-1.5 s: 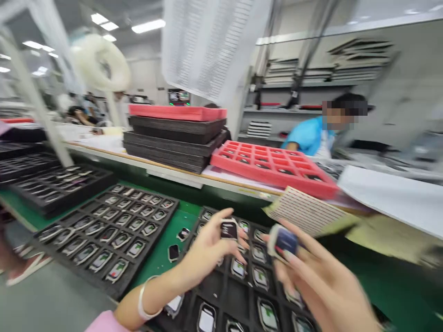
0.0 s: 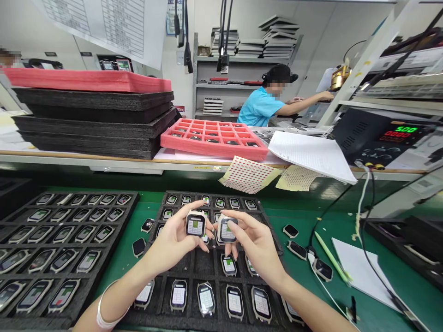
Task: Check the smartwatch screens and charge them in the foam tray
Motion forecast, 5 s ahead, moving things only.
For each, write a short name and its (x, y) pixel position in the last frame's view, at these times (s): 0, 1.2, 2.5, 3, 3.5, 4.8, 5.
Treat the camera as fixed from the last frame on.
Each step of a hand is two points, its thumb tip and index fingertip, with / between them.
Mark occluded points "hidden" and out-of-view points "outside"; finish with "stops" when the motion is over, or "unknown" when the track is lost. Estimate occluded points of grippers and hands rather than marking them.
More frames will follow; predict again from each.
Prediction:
silver smartwatch: (195, 225) (194, 232) hidden hidden hidden (172, 254) (172, 254)
silver smartwatch: (228, 230) (205, 248) hidden hidden hidden (198, 256) (198, 256)
silver smartwatch: (144, 293) (144, 293) hidden (127, 235) (148, 188) (172, 213) (174, 214)
silver smartwatch: hidden hidden (157, 243) (173, 227) (194, 206) (205, 219) (206, 216)
left hand: (208, 233)/(207, 202) (202, 242)/(196, 209) (150, 266)/(148, 264) (137, 271)/(141, 215) (162, 199)/(158, 178) (178, 222)/(187, 192) (181, 224)/(188, 192)
right hand: (228, 223)/(220, 211) (207, 256)/(200, 236) (163, 242)/(155, 236) unknown

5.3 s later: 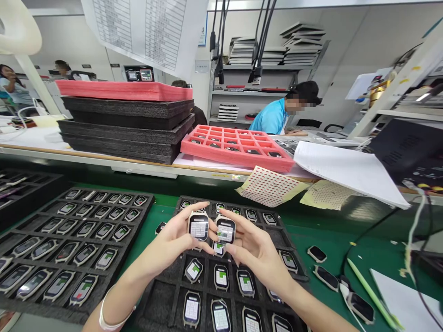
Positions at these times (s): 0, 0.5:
right hand: (226, 240)/(220, 210) (229, 227)/(220, 219)

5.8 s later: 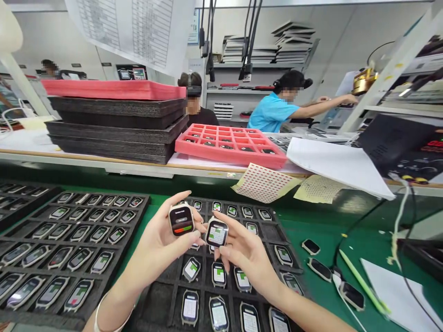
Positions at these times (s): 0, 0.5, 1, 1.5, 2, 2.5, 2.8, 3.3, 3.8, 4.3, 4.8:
silver smartwatch: (181, 219) (198, 224) (194, 220) (195, 221) (192, 222) (191, 220) (182, 230) (152, 302) (157, 303) stops
silver smartwatch: (217, 233) (227, 235) (221, 237) (220, 234) (219, 240) (213, 239) (191, 250) (165, 264) (165, 264) hidden hidden
silver smartwatch: (189, 307) (189, 307) (189, 307) (189, 307) (189, 307) (189, 307) (189, 307) (189, 307) (196, 280) (206, 244) (213, 222)
silver smartwatch: (219, 314) (219, 314) (219, 314) (219, 314) (219, 314) (219, 314) (219, 314) (219, 314) (219, 314) (242, 246) (244, 224)
left hand: (198, 227)/(190, 191) (208, 238)/(213, 201) (206, 224)/(210, 200) (208, 231)/(209, 198) (207, 221)/(210, 205) (207, 231)/(205, 196) (197, 251)/(188, 197) (150, 317)/(160, 291) (187, 314)/(192, 297) (211, 266)/(209, 233) (222, 238)/(221, 210)
right hand: (219, 245)/(214, 210) (224, 230)/(218, 217) (222, 244)/(216, 216) (223, 244)/(217, 214) (223, 241)/(214, 221) (211, 254)/(209, 220) (180, 261)/(176, 237) (184, 279)/(183, 271) (218, 329)/(212, 302) (243, 260)/(235, 228) (246, 233)/(240, 212)

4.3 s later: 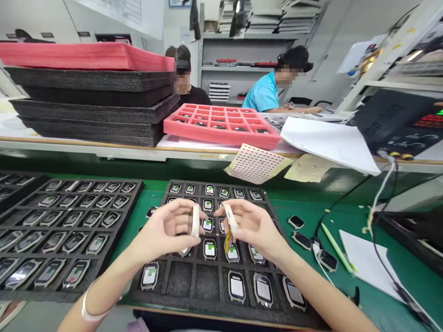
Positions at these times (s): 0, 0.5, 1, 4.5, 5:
silver smartwatch: (195, 221) (203, 201) (210, 206) hidden (204, 211)
silver smartwatch: (230, 222) (234, 202) (240, 206) (236, 212) (238, 208)
left hand: (199, 241)/(198, 211) (211, 216)/(211, 190) (214, 214)/(217, 188) unknown
right hand: (231, 234)/(225, 205) (235, 210)/(231, 191) (242, 206)/(238, 191) (240, 222)/(234, 191) (237, 216)/(234, 191)

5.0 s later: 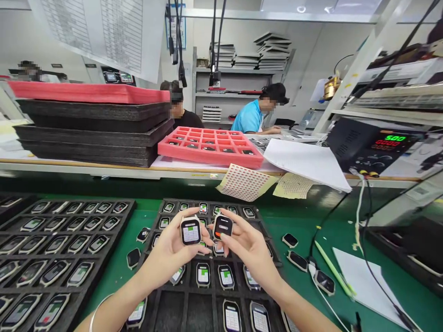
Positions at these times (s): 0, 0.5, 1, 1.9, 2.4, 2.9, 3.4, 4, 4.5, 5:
silver smartwatch: (190, 231) (193, 234) (192, 230) (189, 231) (188, 226) (184, 239) (170, 304) (167, 308) (164, 311) (164, 311)
silver smartwatch: (223, 227) (225, 235) (220, 231) (220, 238) (215, 242) (204, 258) (189, 312) hidden hidden (198, 314)
silver smartwatch: (232, 316) (232, 316) (232, 316) (232, 316) (232, 316) (232, 316) (232, 316) (232, 316) (236, 330) (204, 230)
silver smartwatch: (260, 318) (260, 318) (260, 318) (260, 318) (260, 318) (260, 318) (260, 318) (260, 318) (260, 307) (242, 234)
left hand: (204, 243)/(202, 211) (202, 243)/(204, 212) (203, 232)/(202, 206) (201, 228)/(202, 209) (201, 238)/(196, 201) (199, 262)/(188, 208) (172, 317)/(182, 287) (207, 326)/(213, 313) outside/(232, 311) (211, 243)/(209, 218)
right hand: (223, 235)/(220, 210) (225, 233)/(221, 220) (222, 242)/(218, 214) (223, 245)/(217, 222) (211, 260)/(210, 226) (199, 279)/(197, 240) (192, 331)/(186, 296) outside/(259, 319) (255, 329)/(249, 287) (231, 249)/(236, 222)

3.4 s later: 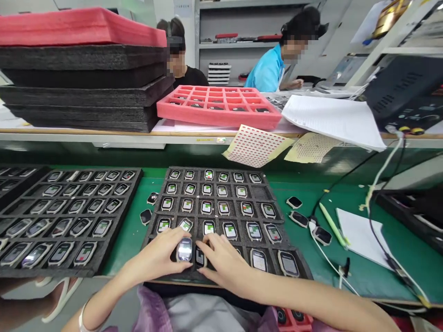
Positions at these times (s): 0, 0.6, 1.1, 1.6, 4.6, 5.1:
silver smartwatch: (239, 262) (239, 262) (243, 269) (217, 189) hidden hidden
silver smartwatch: (259, 261) (259, 261) (267, 255) (258, 193) hidden hidden
left hand: (187, 259)/(195, 239) (217, 266)/(222, 257) (239, 276)/(238, 256) (223, 202)/(221, 179) unknown
right hand: (204, 269)/(198, 245) (266, 275)/(263, 263) (260, 270)/(256, 240) (244, 207)/(250, 183) unknown

